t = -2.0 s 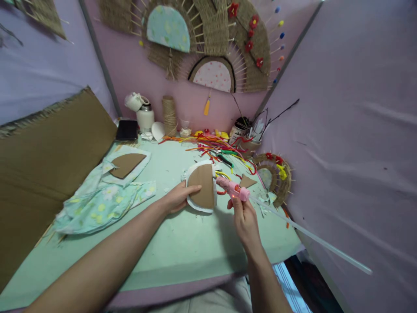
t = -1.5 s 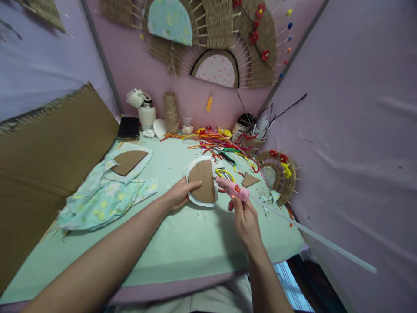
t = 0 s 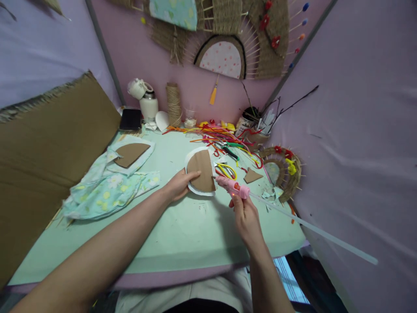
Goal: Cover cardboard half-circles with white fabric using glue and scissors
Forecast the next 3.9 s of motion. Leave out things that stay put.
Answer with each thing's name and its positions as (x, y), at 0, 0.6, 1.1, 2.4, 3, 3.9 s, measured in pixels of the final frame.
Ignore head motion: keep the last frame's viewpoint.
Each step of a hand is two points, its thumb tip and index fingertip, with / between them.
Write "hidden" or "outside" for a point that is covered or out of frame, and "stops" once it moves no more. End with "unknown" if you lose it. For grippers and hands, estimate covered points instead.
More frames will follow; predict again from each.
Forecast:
pink hot glue gun: (235, 188) (234, 189) (233, 190) (258, 193) stops
left hand: (202, 172)/(203, 166) (198, 168)/(200, 161) (197, 167)/(196, 157) (200, 171)/(202, 162) stops
right hand: (236, 194)/(231, 205) (235, 196)/(229, 204) (236, 197)/(230, 204) (207, 164)/(201, 168) (214, 167)/(207, 169) (218, 166)/(209, 174)

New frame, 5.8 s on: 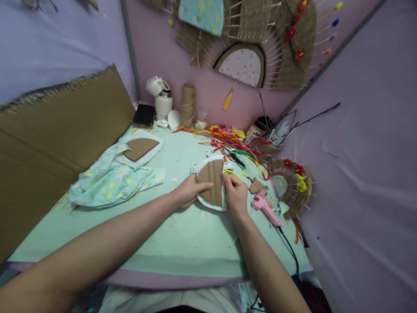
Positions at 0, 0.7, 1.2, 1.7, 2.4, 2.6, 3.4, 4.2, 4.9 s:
cardboard half-circle with white fabric edge: (211, 183) (214, 190) (215, 194) (214, 192) (213, 188) (213, 185) (210, 181) (207, 177) (203, 170)
left hand: (216, 185)/(216, 175) (218, 191)/(217, 183) (219, 195)/(219, 187) (218, 193)/(218, 185) (217, 190)/(216, 182) (217, 188)/(217, 179) (214, 182)/(213, 173) (212, 179)/(211, 169) (207, 171)/(205, 163)
right hand: (223, 174)/(223, 184) (227, 172)/(226, 183) (233, 169)/(229, 182) (236, 167)/(224, 179) (224, 173)/(224, 182) (229, 171)/(224, 181) (221, 175)/(219, 183) (227, 173)/(218, 186) (216, 179)/(216, 186)

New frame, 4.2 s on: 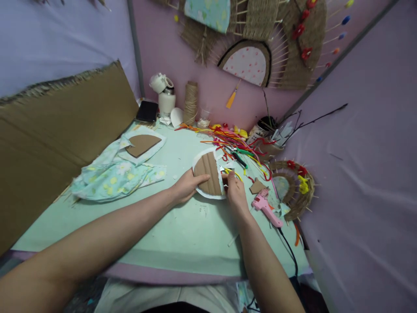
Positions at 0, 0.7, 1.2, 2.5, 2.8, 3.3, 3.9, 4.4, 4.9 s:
cardboard half-circle with white fabric edge: (208, 175) (204, 168) (208, 173) (209, 161) (206, 161) (203, 162) (193, 161) stops
pink hot glue gun: (264, 206) (264, 206) (264, 206) (264, 206) (264, 206) (264, 206) (263, 204) (263, 203) (274, 195)
small triangular cardboard scrap: (256, 186) (256, 186) (256, 186) (256, 186) (256, 186) (256, 186) (256, 186) (256, 186) (262, 168)
left hand: (213, 177)/(212, 167) (208, 169)/(207, 161) (212, 175)/(213, 166) (212, 171)/(216, 174) (205, 164)/(209, 167) (208, 165)/(213, 170) (197, 160)/(199, 157) (201, 165)/(203, 158) (200, 163)/(204, 157)
right hand: (228, 171)/(219, 184) (217, 177)/(216, 185) (234, 168)/(222, 185) (221, 171)/(221, 170) (228, 169)/(221, 170) (215, 176)/(214, 172) (247, 192)/(250, 186) (261, 207)/(266, 202) (276, 199)/(263, 197)

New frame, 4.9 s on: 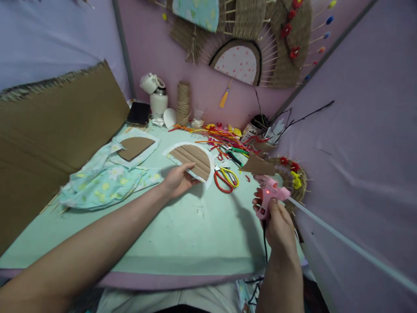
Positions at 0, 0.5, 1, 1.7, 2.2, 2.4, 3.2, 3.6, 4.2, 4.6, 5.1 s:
cardboard half-circle with white fabric edge: (191, 161) (202, 169) (201, 169) (203, 172) (227, 167) (242, 180) (185, 153) stops
pink hot glue gun: (269, 192) (251, 196) (249, 199) (246, 200) (330, 216) (340, 223) (234, 197) (246, 200) (259, 204) (260, 210) (260, 210)
red and yellow scissors: (224, 177) (224, 177) (224, 177) (224, 177) (224, 177) (224, 177) (224, 177) (224, 177) (224, 177) (219, 175) (222, 221)
small triangular cardboard scrap: (257, 166) (236, 171) (237, 171) (234, 168) (252, 166) (257, 191) stops
left hand: (195, 164)/(199, 157) (200, 171)/(207, 167) (200, 171)/(206, 165) (200, 173)/(207, 164) (229, 171)/(233, 162) (244, 181)/(250, 176) (189, 156)/(192, 149) (186, 156)/(189, 150) (187, 157)/(190, 151) (187, 156)/(189, 149) (182, 154)/(186, 148)
right hand: (271, 196)/(258, 195) (256, 199)/(243, 199) (253, 201)/(238, 201) (247, 205)/(238, 207) (325, 222)/(305, 216) (336, 230)/(314, 224) (236, 204)/(222, 202) unknown

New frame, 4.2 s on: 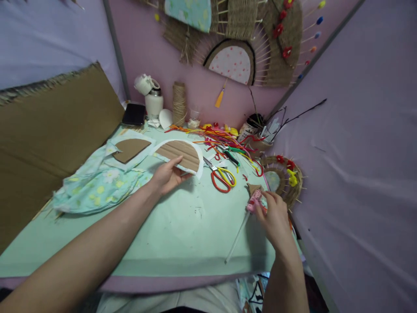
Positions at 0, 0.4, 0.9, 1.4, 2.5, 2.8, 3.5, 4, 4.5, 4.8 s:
cardboard half-circle with white fabric edge: (180, 156) (180, 156) (179, 153) (187, 162) (189, 166) (189, 166) (173, 150) (177, 153) stops
red and yellow scissors: (220, 177) (217, 175) (227, 217) (220, 241) (221, 236) (221, 235) (222, 202) (217, 185) stops
left hand: (183, 158)/(186, 152) (183, 157)/(185, 150) (179, 155)/(182, 149) (184, 164)/(190, 157) (188, 168)/(194, 161) (188, 168)/(194, 162) (175, 152)/(178, 145) (178, 155)/(180, 148) stops
right hand: (256, 201)/(257, 190) (217, 177)/(220, 174) (230, 228)/(232, 222) (220, 246)/(221, 246) (219, 241)/(223, 247) (219, 240)/(223, 247) (223, 211)/(224, 210) (218, 197)/(219, 191) (255, 210)/(262, 202) (259, 215)/(264, 207)

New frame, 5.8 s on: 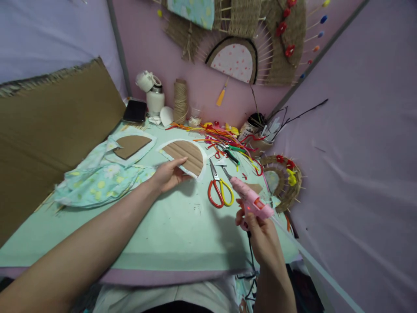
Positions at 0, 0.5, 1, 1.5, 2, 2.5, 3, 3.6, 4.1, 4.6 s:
cardboard half-circle with white fabric edge: (185, 157) (186, 158) (187, 158) (189, 159) (189, 160) (189, 160) (190, 162) (192, 163) (193, 165) (195, 167)
pink hot glue gun: (251, 202) (232, 206) (226, 205) (222, 204) (222, 204) (222, 203) (223, 203) (227, 202) stops
left hand: (188, 160)/(191, 153) (186, 160)/(194, 157) (188, 162)/(198, 159) (190, 163)/(199, 160) (190, 164)/(199, 161) (190, 165)/(198, 162) (192, 165)/(199, 162) (193, 167)/(199, 163) (195, 169)/(201, 165) (196, 171)/(202, 168)
right hand: (247, 210)/(236, 210) (229, 218)/(225, 222) (224, 217)/(219, 219) (221, 217)/(215, 214) (220, 217)/(216, 211) (221, 217)/(214, 212) (221, 215)/(215, 211) (224, 214)/(219, 208) unknown

